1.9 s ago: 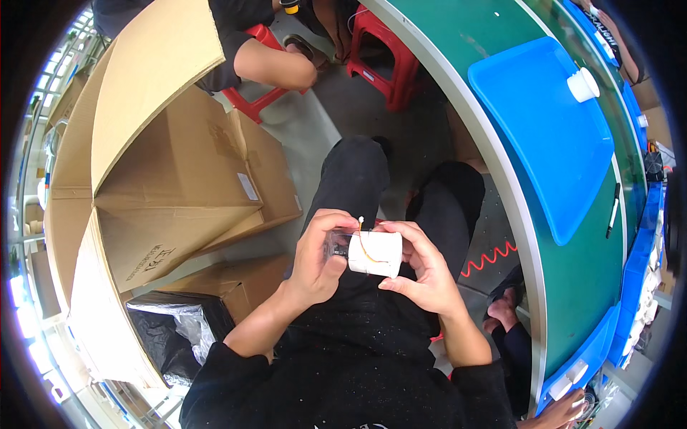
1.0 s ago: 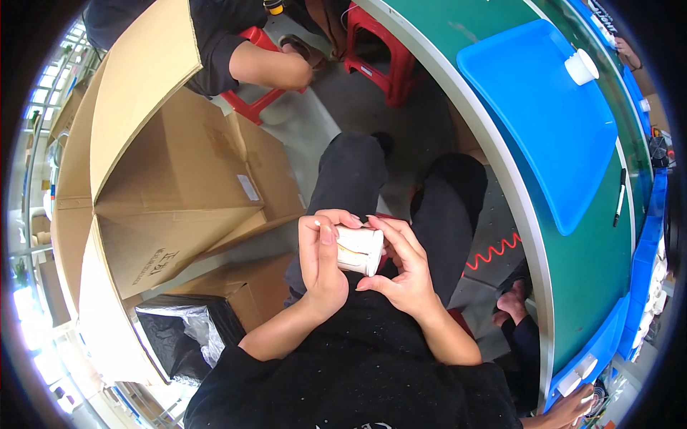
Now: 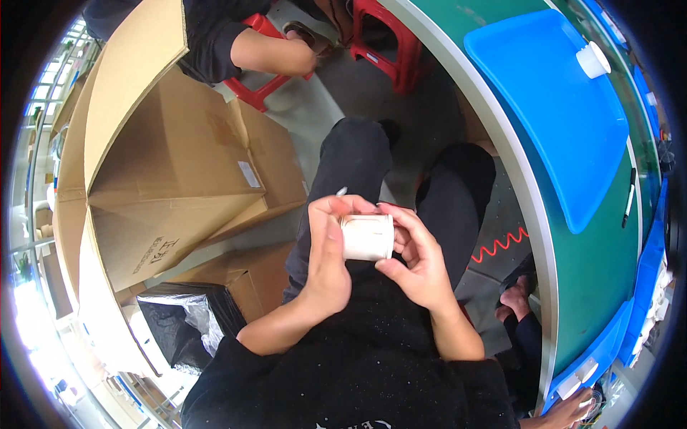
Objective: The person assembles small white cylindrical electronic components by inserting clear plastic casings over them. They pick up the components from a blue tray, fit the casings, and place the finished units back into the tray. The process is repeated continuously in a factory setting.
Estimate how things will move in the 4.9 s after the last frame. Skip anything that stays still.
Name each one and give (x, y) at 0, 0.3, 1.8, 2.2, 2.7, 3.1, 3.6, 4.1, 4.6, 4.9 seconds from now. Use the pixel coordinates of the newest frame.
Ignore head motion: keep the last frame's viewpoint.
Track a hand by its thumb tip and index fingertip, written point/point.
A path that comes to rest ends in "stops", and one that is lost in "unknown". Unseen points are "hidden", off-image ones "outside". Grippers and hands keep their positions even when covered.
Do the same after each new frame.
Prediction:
white cylindrical component with wire: (368, 237) (397, 220) (361, 227) (370, 222) (372, 267) (641, 283) (632, 119) hidden hidden hidden
clear plastic casing: (362, 237) (383, 219) (356, 228) (368, 225) (369, 270) (628, 291) (632, 119) hidden hidden hidden
white cylindrical component with wire: (593, 60) (593, 60) (593, 60) (593, 60) (593, 60) (593, 60) (593, 60) (591, 60) (590, 66) (591, 14)
left hand: (330, 223)/(348, 207) (363, 259)/(347, 186) (342, 199)/(365, 203) (334, 198)/(386, 208) (269, 256)/(370, 207) (365, 348)/(436, 210) unknown
right hand: (377, 264)/(384, 208) (427, 206)/(393, 205) (388, 280)/(403, 189) (369, 253)/(401, 183) (370, 281)/(397, 213) (560, 244)/(565, 146) (621, 106)/(635, 119) (587, 59)/(593, 53) (584, 71)/(599, 65) (589, 35)/(581, 28)

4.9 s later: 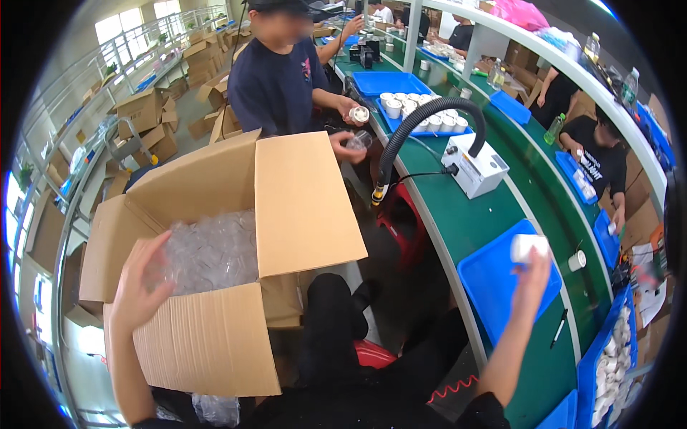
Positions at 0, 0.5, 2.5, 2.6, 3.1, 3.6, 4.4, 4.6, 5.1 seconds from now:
white cylindrical component with wire: (528, 249) (362, 241) (410, 310) (406, 312) (402, 318) (398, 324) (394, 336) stops
clear plastic casing: (159, 268) hidden (382, 307) (381, 310) (384, 318) (389, 324) (389, 336) stops
left hand: (177, 286)/(167, 235) outside/(272, 423) (378, 289)/(382, 301) (379, 290)/(383, 303) (385, 295)/(388, 312) (382, 298)/(385, 312) (382, 331)/(378, 328) (384, 342)/(377, 331) (393, 355)/(393, 323)
right hand: (533, 249)/(534, 240) (369, 233)/(359, 232) (405, 324)/(411, 296) (401, 327)/(409, 298) (403, 334)/(408, 305) (395, 340)/(401, 311) (393, 353)/(396, 324) (394, 354)/(397, 324) (395, 358)/(404, 323)

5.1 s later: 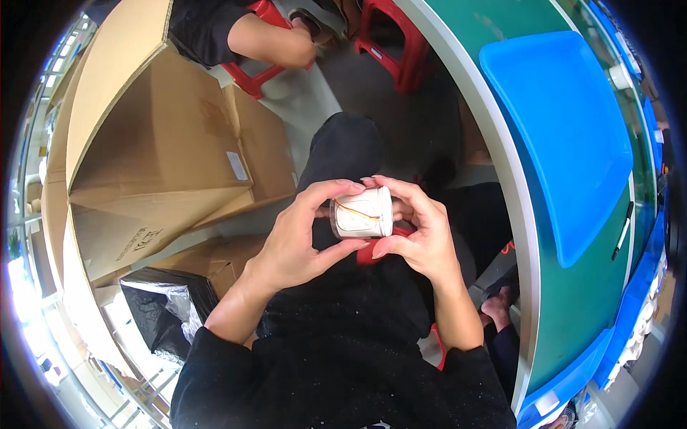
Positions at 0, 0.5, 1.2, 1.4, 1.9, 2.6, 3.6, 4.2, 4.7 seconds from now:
white cylindrical component with wire: (364, 212) (368, 219) (376, 206) (378, 207) (359, 208) (442, 240) (632, 172) (637, 156) (637, 156)
clear plastic casing: (357, 213) (363, 220) (374, 205) (376, 206) (356, 207) (438, 239) (629, 172) (635, 157) (635, 157)
blue plastic tray: (562, 137) (562, 137) (562, 137) (562, 137) (562, 137) (562, 137) (562, 137) (565, 124) (556, 119)
left hand: (362, 247)/(350, 187) (368, 253)/(366, 200) (348, 186)/(369, 170) (350, 194)/(364, 179) (275, 176)/(369, 170) (378, 231)/(473, 206) (452, 113)/(463, 80) (464, 74)/(454, 77) outside
right hand: (368, 253)/(378, 182) (373, 261)/(381, 184) (368, 244)/(399, 170) (371, 240)/(402, 186) (345, 280)/(413, 185) (428, 284)/(500, 237) (631, 162)/(642, 170) (594, 192)/(619, 179) (584, 217)/(607, 197)

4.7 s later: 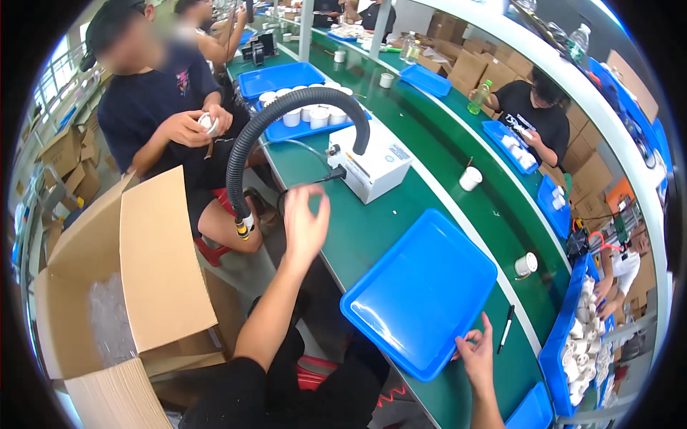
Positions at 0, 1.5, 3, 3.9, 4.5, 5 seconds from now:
bunch of white cylindrical components: hidden hidden (296, 107) (298, 167) (436, 291) (417, 290)
white cylindrical component with wire: hidden hidden hidden (282, 167) (441, 315) hidden
left hand: (324, 199)/(319, 192) (324, 121)/(312, 107) (328, 115)/(307, 98) (313, 169)/(277, 158) (451, 338)/(446, 298) (420, 296)/(419, 265)
right hand: (458, 341)/(484, 315) (482, 352)/(507, 331) (500, 361)/(516, 343) (488, 377)/(511, 351) (421, 320)/(447, 275) (449, 291)/(472, 257)

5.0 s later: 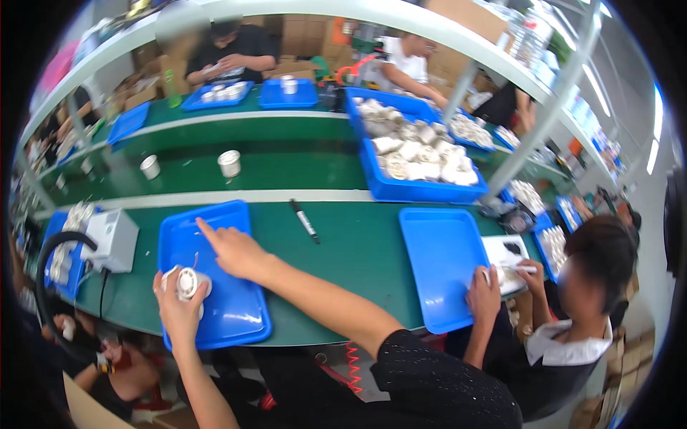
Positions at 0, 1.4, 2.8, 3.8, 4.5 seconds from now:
white cylindrical component with wire: hidden (175, 382) (129, 373) (214, 377) (214, 406)
clear plastic casing: hidden hidden hidden (174, 391) (219, 412)
right hand: (221, 256)/(203, 220) (164, 366)/(161, 372) (122, 358)/(122, 369) (223, 386)/(204, 377) (224, 411)/(204, 400)

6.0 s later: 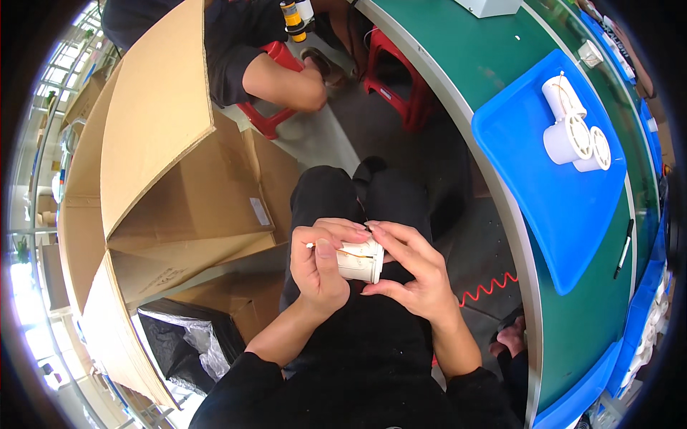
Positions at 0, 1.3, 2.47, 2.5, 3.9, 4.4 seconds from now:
white cylindrical component with wire: (360, 261) (358, 285) (368, 307) (367, 308) (379, 300) (605, 243)
clear plastic casing: (353, 261) (352, 284) (364, 309) (363, 310) (378, 302) (600, 245)
left hand: (325, 242)/(335, 241) (313, 272)/(329, 266) (336, 355)/(372, 265) (336, 356)/(381, 266) (329, 320)/(390, 260) outside/(387, 391)
right hand: (366, 292)/(372, 230) (368, 317)/(373, 256) (396, 322)/(380, 268) (396, 324)/(380, 272) (373, 321)/(409, 270) (621, 256)/(605, 203)

